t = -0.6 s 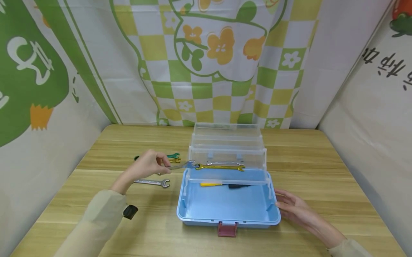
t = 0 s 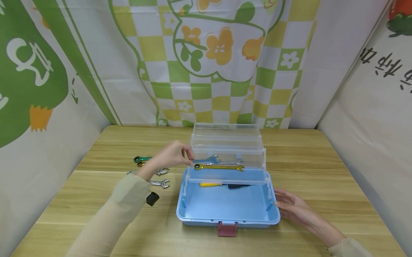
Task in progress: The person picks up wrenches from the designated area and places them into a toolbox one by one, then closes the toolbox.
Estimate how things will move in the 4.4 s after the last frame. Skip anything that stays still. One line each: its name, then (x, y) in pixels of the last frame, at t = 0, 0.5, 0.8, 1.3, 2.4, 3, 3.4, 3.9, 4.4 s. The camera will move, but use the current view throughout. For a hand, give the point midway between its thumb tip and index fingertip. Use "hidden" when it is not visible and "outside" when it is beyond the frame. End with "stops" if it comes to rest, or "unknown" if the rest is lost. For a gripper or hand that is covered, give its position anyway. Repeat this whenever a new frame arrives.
silver double open-end wrench: (195, 161) (212, 160) (220, 161) (229, 165) (233, 171) stops
left hand: (188, 163) (205, 162) (211, 163) (220, 166) (226, 172) stops

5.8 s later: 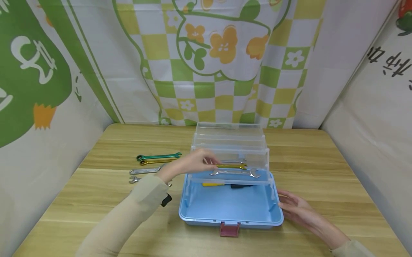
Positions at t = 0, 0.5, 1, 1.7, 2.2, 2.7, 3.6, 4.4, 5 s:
silver double open-end wrench: (136, 180) (136, 180) (136, 180) (136, 180) (136, 180) (154, 181) stops
left hand: (213, 166) (195, 163) (177, 165) (162, 173) (156, 177) (153, 179) stops

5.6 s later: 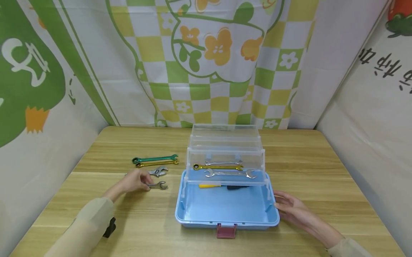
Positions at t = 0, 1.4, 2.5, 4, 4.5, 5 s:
silver double open-end wrench: (147, 186) (150, 176) (167, 166) (217, 167) (217, 174) (217, 178)
left hand: (147, 185) (149, 177) (168, 166) (214, 167) (217, 174) (217, 177)

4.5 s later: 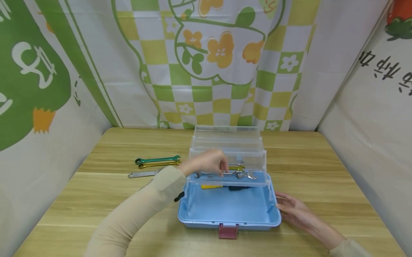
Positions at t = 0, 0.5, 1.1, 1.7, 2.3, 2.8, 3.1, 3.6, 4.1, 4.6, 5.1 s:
left hand: (219, 174) (219, 177) (220, 178) (221, 179) (220, 178) (217, 174) (212, 171) (198, 164) (181, 163) (165, 165) (155, 168)

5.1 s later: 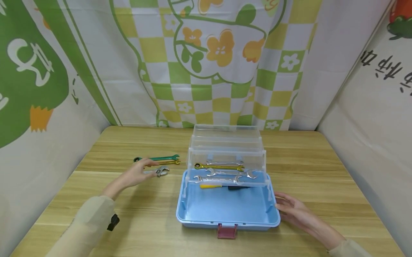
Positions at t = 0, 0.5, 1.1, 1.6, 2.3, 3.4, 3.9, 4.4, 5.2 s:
silver adjustable wrench: (155, 173) (155, 173) (150, 172) (150, 172) (150, 172) (149, 174) (149, 174) (148, 168) (156, 154)
left hand: (153, 168) (148, 170) (148, 171) (148, 172) (147, 172) (147, 175) (147, 174) (146, 168) (155, 154)

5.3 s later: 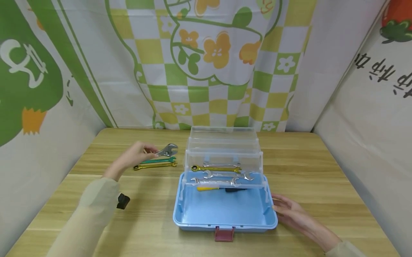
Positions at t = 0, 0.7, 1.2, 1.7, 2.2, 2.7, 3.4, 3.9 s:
silver adjustable wrench: (156, 154) (182, 140) (194, 138) (207, 139) (216, 141) (220, 145) (220, 147) (220, 148)
left hand: (155, 154) (179, 141) (193, 138) (204, 140) (212, 141) (216, 144) (217, 147) (218, 148)

